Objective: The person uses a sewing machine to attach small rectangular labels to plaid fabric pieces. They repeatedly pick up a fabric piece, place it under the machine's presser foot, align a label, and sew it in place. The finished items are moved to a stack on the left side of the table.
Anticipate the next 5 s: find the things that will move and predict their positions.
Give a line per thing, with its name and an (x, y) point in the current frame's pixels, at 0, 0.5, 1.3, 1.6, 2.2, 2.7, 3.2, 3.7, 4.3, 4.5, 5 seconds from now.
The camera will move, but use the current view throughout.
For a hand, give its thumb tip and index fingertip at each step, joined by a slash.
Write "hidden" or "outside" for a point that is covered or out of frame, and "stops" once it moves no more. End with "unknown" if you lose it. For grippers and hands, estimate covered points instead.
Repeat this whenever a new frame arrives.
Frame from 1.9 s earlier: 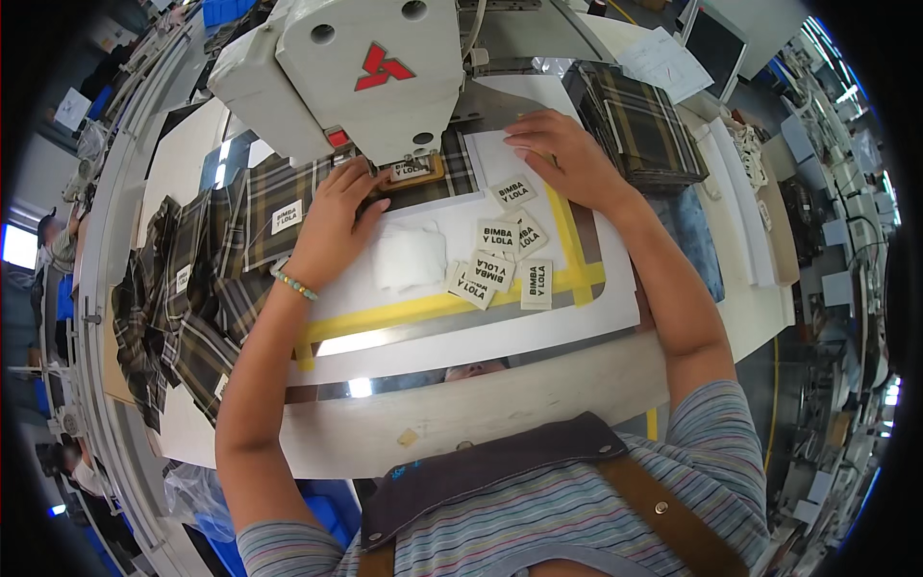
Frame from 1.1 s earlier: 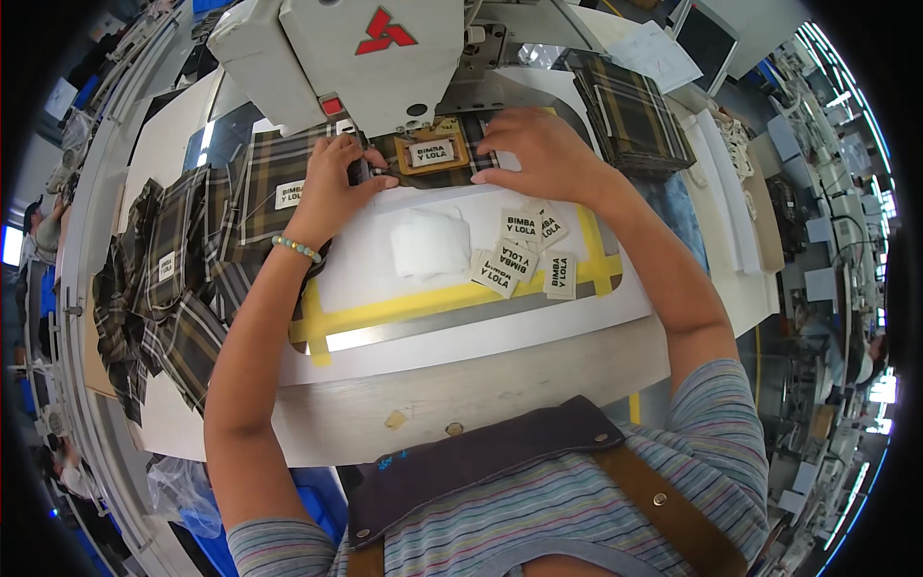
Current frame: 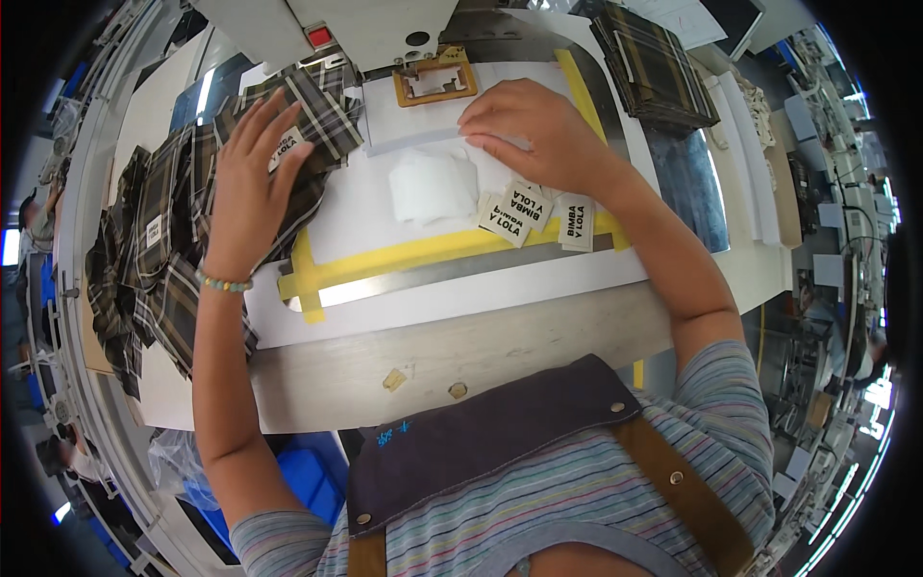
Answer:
plaid fabric piece: (300, 130) (265, 136) stops
thin white backing sheet: hidden (410, 180) (538, 49) (485, 92) (475, 112) (440, 106) (438, 98) (434, 96) (435, 95) (433, 92) (437, 85)
left hand: (297, 145)/(294, 104) (354, 156)/(343, 119) (409, 136)/(411, 121) (410, 146)/(414, 130) (414, 153)/(417, 138) (412, 153)/(417, 137) (406, 148)/(410, 127) (427, 160)/(407, 109) (439, 149)/(422, 95) (432, 152)/(415, 98) (470, 213)/(486, 149)
right hand: (473, 145)/(472, 135) (448, 216)/(444, 200) (555, 46)/(554, 43) (504, 107)/(502, 103) (497, 119)/(504, 117) (472, 127)/(477, 128) (477, 156)/(467, 112) (476, 146)/(459, 104) (474, 145)/(464, 106) (529, 103)/(525, 76) (641, 90)/(642, 69)

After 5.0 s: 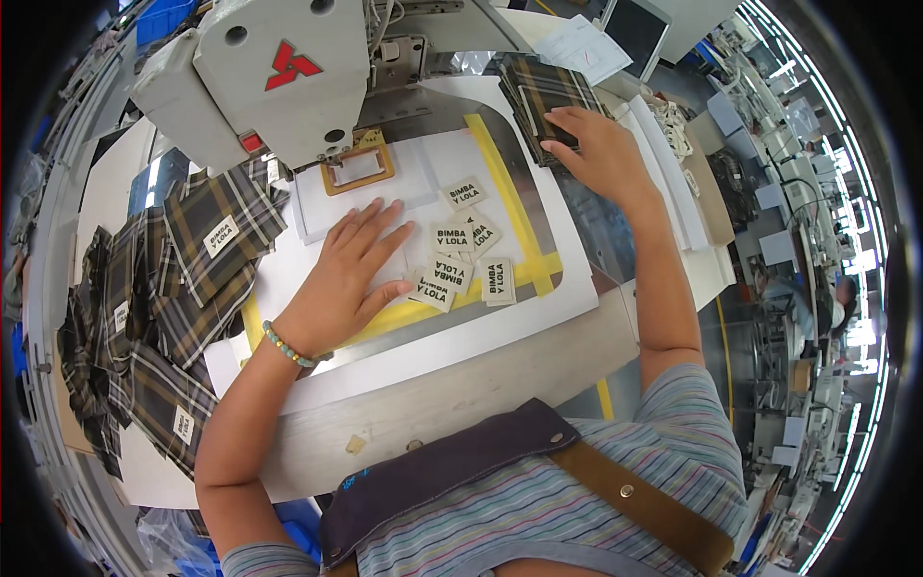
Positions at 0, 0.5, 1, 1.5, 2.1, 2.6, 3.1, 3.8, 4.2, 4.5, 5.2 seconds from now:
plaid fabric piece: (554, 101) (554, 95) (480, 125) (442, 148) (442, 151) (358, 176) stops
left hand: (403, 284)/(410, 224) (388, 269)/(400, 228) (431, 209)/(458, 146) (404, 188)/(417, 178) (392, 203)/(399, 197) (295, 239)/(304, 215) (300, 265)/(316, 225) (297, 264)/(303, 239) (307, 270)/(314, 235) (313, 272)/(315, 234) (310, 278)/(317, 226)
right hand: (550, 139)/(551, 118) (544, 122)/(549, 119) (454, 179)/(454, 170) (503, 180)/(504, 177) (485, 187)/(483, 185) (422, 200)/(421, 184) (432, 217)/(420, 176) (439, 224)/(419, 181) (445, 225)/(423, 184) (451, 231)/(425, 192) (439, 257)/(429, 192)

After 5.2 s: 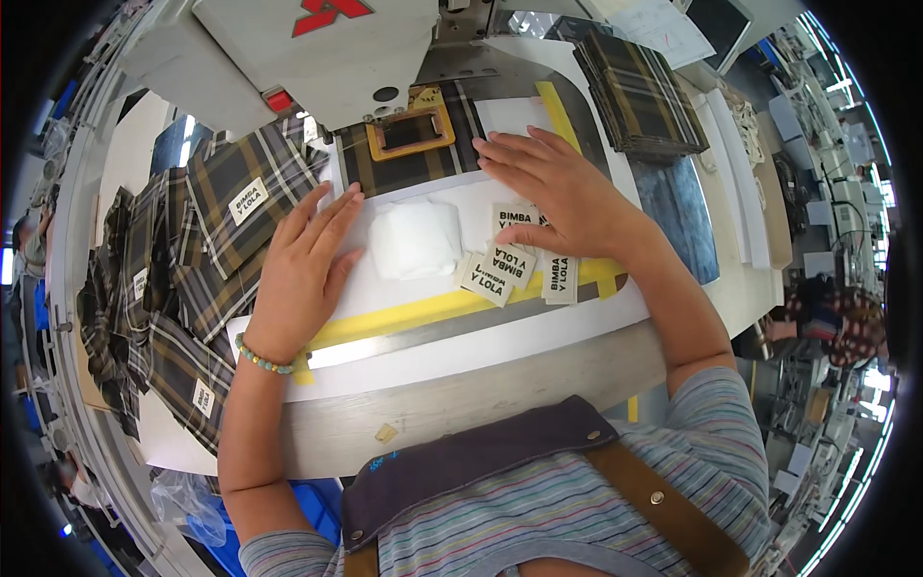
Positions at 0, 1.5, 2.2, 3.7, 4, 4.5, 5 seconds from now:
Bimba y Lola label: hidden (446, 213) (416, 131) (399, 135) (394, 141) (402, 138) (403, 140)
left hand: (347, 251)/(358, 195) (429, 226)/(440, 218) (391, 199)/(401, 160) (394, 199)/(398, 154) (377, 190)/(377, 159) (350, 197)/(355, 159) (345, 203)/(355, 162)
right hand: (495, 240)/(488, 165) (472, 203)/(467, 185) (425, 120)/(438, 117) (425, 149)/(406, 137) (421, 164)/(397, 149) (430, 156)/(405, 147) (423, 159)/(404, 147)

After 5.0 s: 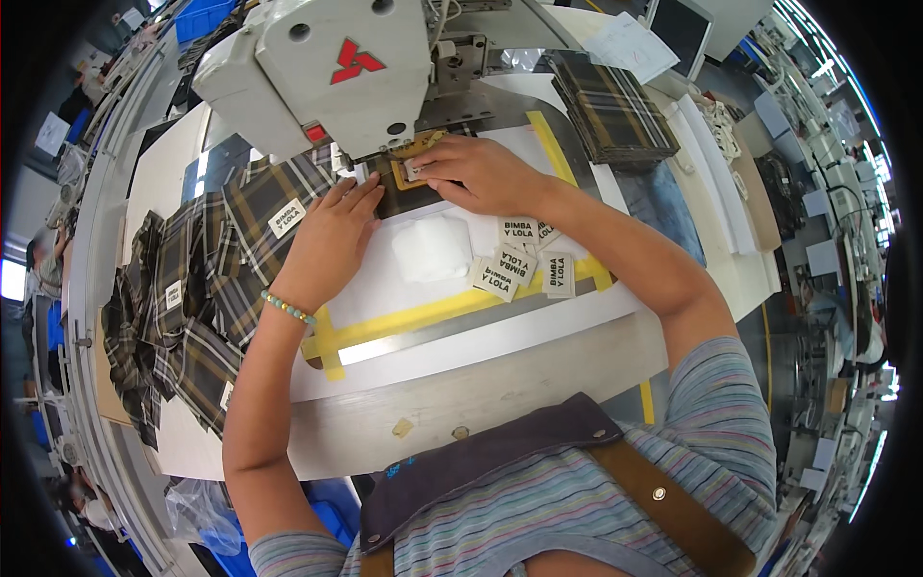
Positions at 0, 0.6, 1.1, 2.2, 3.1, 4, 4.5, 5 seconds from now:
plaid fabric piece: (414, 177) (414, 177) (414, 177) (426, 166) (415, 158) (420, 166) (407, 186) (304, 197)
Bimba y Lola label: (417, 169) (411, 154) (420, 154) (412, 169) (402, 158) (417, 166) (405, 194) (308, 201)
left hand: (369, 224)/(376, 188) (361, 212)/(369, 175) (338, 235)/(353, 205) (396, 212)/(404, 175) (376, 198)/(387, 167) (378, 201)/(363, 184) (356, 220)/(348, 219) (245, 236)/(234, 232)
right hand: (434, 184)/(417, 175) (428, 176)/(412, 163) (503, 140)/(494, 123) (516, 137)/(511, 129) (509, 146)/(502, 136) (465, 191)/(467, 172) (477, 209)/(474, 204) (491, 200)/(495, 196)

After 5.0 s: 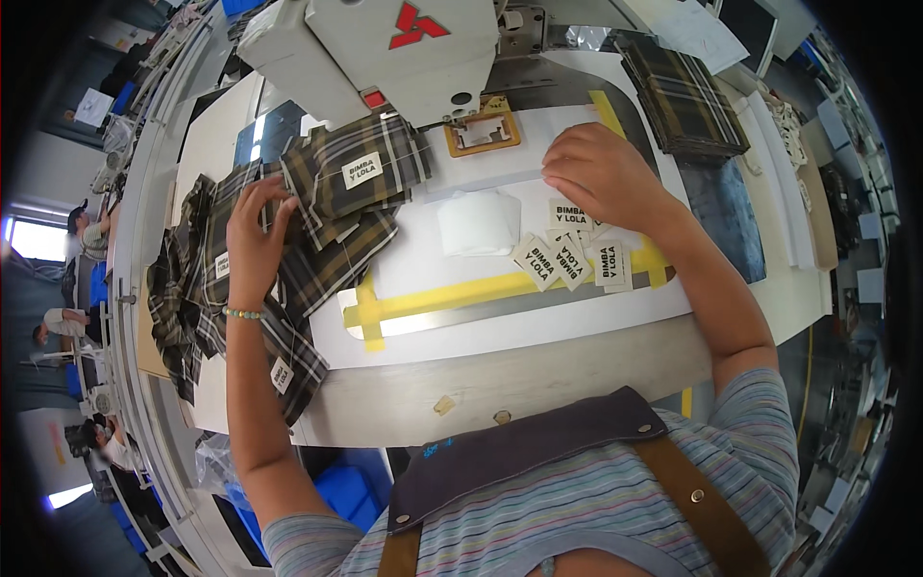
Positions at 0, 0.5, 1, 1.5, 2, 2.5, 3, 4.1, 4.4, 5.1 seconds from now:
plaid fabric piece: (358, 166) (344, 170) (316, 173) stops
Bimba y Lola label: (362, 170) (348, 176) (331, 175) (311, 175) stops
thin white backing sheet: hidden hidden hidden (483, 223) (492, 213) (558, 130) (485, 145) (486, 138) (474, 141) (485, 138)
left hand: (295, 203)/(284, 198) (327, 183)/(331, 158) (368, 194)/(357, 150) (459, 196)/(439, 170) (475, 164)/(482, 158) (466, 176)/(474, 164) (485, 208)/(491, 176) (508, 218)/(489, 153) (502, 225)/(474, 159) (501, 239)/(494, 178)
right hand: (551, 180)/(556, 176) (553, 186)/(554, 178) (553, 177)/(551, 171) (527, 238)/(506, 213) (517, 221)/(517, 214) (574, 132)/(573, 128) (523, 167)/(517, 161) (515, 197)/(517, 153) (694, 10)/(693, 10) (706, 19)/(706, 14)

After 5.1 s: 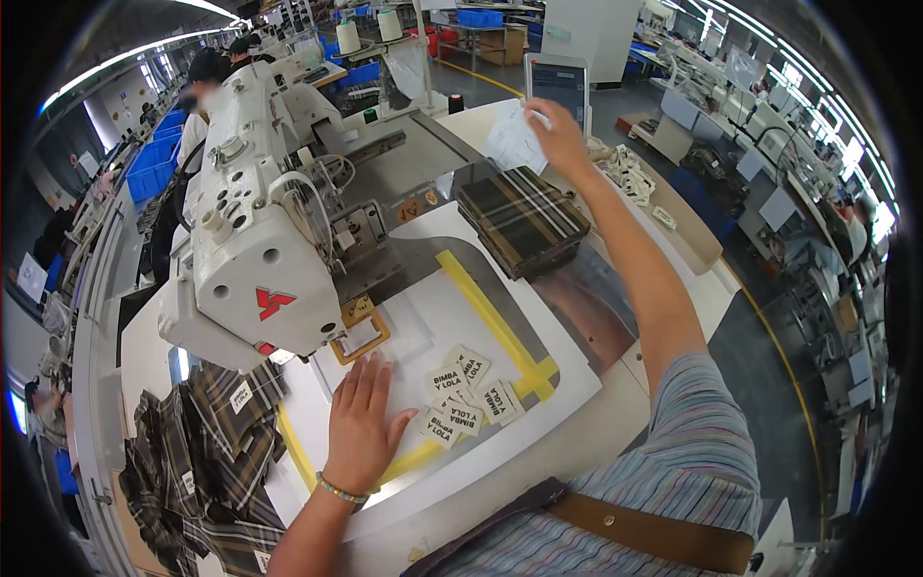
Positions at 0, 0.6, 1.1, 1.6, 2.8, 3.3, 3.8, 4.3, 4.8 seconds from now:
Bimba y Lola label: (461, 414) (461, 414) (456, 407) (397, 382) (427, 377) stops
left hand: (408, 412)/(384, 365) (402, 403)/(389, 349) (388, 390)/(389, 347) (397, 391)/(391, 376) (399, 395)/(377, 358) (405, 398)/(372, 362) (410, 390)/(376, 347) (417, 383)/(373, 343) (427, 423)/(408, 375)
right hand: (523, 119)/(524, 112) (444, 356)/(419, 336) (469, 407)/(467, 392) (410, 382)/(415, 378) (538, 239)/(529, 232) (537, 238)/(533, 229) (537, 239)/(531, 230) (536, 236)/(532, 231) (533, 223)/(538, 217)

